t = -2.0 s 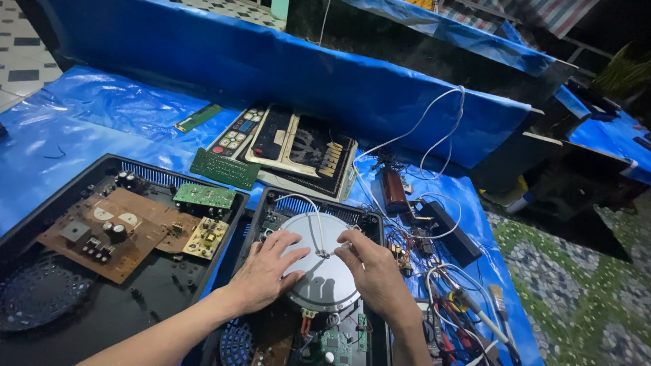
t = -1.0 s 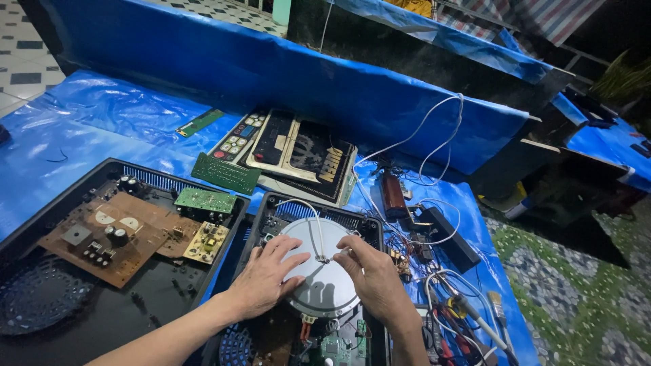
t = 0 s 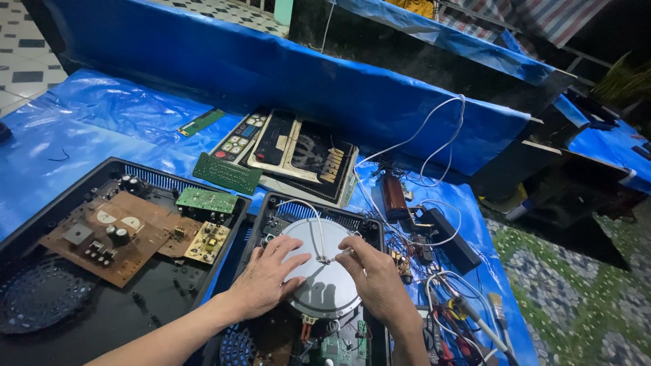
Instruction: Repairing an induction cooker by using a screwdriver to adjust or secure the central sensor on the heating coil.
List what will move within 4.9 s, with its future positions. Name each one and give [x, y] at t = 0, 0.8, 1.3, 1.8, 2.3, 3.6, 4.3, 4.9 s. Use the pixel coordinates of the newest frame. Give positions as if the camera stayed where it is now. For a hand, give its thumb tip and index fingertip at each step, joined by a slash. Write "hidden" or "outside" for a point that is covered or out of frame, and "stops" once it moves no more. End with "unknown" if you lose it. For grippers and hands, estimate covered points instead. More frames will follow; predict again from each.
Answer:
right hand: [340, 256]/[339, 251] [340, 257]/[338, 252] [344, 255]/[343, 249] [349, 248]/[348, 244] [342, 249]/[341, 244] [340, 243]/[343, 240] [355, 243]/[353, 237] [359, 243]/[355, 235]

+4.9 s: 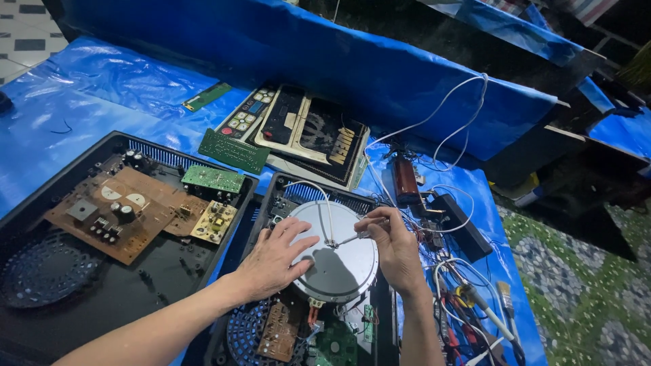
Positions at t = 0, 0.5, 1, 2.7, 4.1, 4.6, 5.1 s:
right hand: [371, 227]/[366, 218] [373, 221]/[368, 215] [373, 219]/[371, 214] [527, 344]/[475, 332] [360, 227]/[359, 221] [358, 226]/[361, 218] [356, 229]/[355, 214]

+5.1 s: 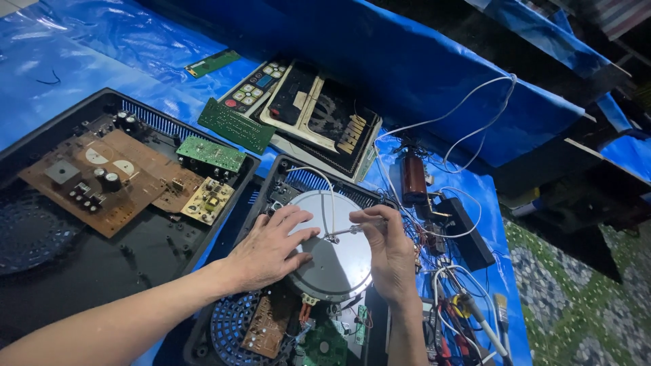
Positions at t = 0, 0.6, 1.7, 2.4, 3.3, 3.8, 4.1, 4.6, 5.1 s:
small metal screwdriver: [354, 229] [367, 226] [364, 232] [365, 230] [368, 229] [360, 227] [355, 229] stops
right hand: [365, 226]/[365, 210] [390, 220]/[386, 214] [379, 228]/[378, 222] [384, 218]/[381, 217] [388, 217]/[386, 213] [375, 224]/[379, 217] [366, 224]/[372, 217] [362, 225]/[368, 213] [364, 224]/[360, 214]

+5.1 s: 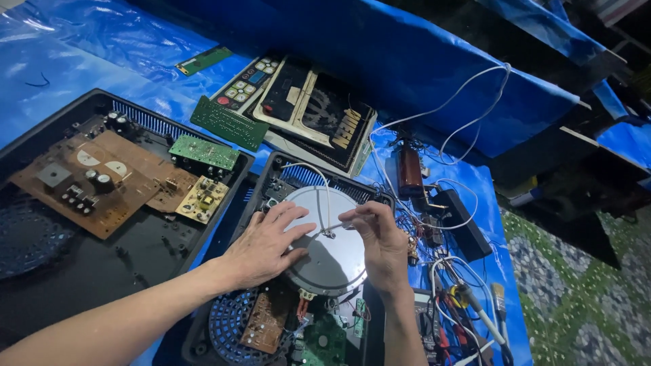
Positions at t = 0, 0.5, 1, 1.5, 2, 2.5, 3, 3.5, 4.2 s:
small metal screwdriver: [344, 224] [349, 224] [351, 225] [351, 226] [350, 227] [353, 227] [366, 229] stops
right hand: [358, 218]/[353, 208] [360, 218]/[355, 210] [354, 222]/[357, 209] [355, 223]/[362, 210] [356, 223]/[362, 212] [359, 222]/[363, 215] [377, 219]/[377, 214] [375, 218]/[376, 212] [378, 215]/[385, 205]

